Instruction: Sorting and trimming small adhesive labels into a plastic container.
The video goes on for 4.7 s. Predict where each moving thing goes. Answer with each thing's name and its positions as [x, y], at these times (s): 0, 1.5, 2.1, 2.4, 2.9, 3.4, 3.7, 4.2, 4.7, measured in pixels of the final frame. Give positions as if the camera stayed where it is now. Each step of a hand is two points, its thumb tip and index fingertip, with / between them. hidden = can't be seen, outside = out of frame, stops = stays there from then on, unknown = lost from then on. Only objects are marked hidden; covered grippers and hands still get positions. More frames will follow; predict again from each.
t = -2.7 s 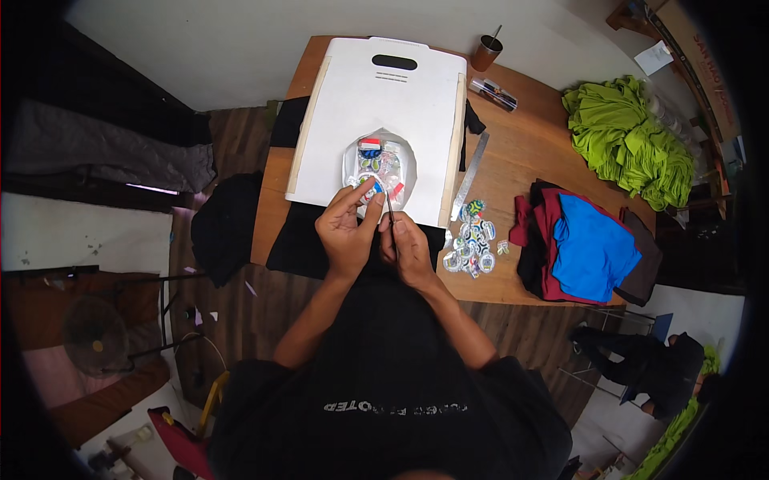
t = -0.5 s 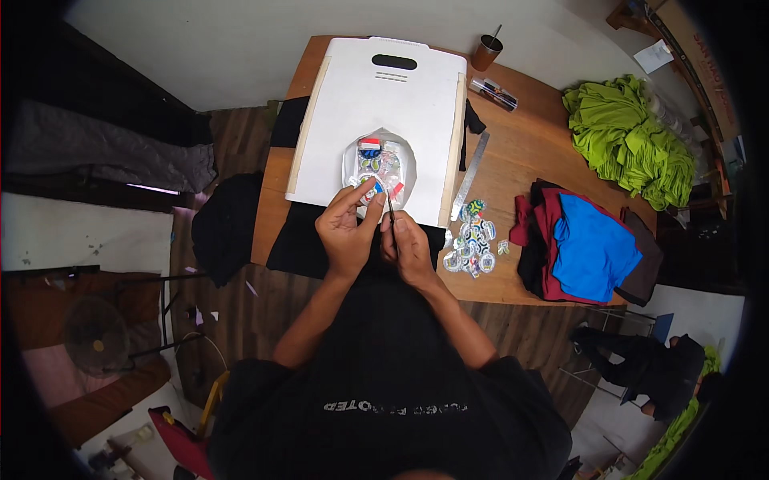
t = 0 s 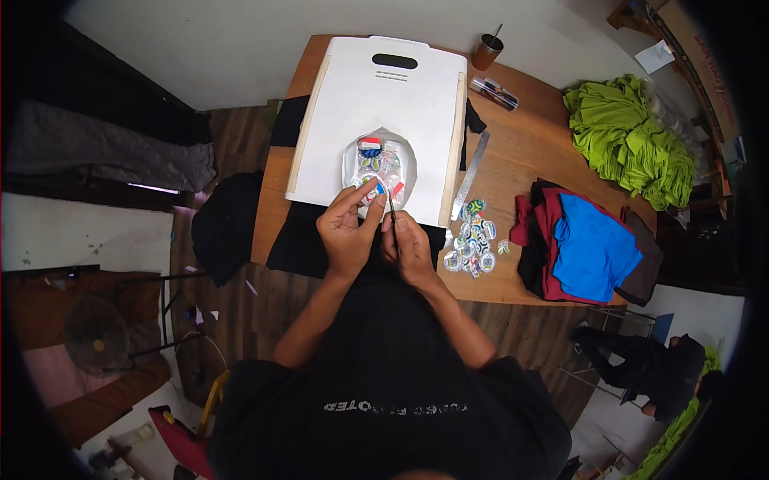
small black scissors: hidden [388, 229] [366, 226] [360, 229] [363, 221] stops
colorful printed label: [375, 192] [361, 205] [351, 204] [345, 204] [348, 198] [352, 195] [352, 192] stops
left hand: [377, 196]/[371, 173] [360, 209]/[358, 189] [348, 206]/[350, 187] [344, 206]/[346, 186] [347, 201]/[349, 181] [351, 198]/[354, 177] [351, 196]/[354, 175] stops

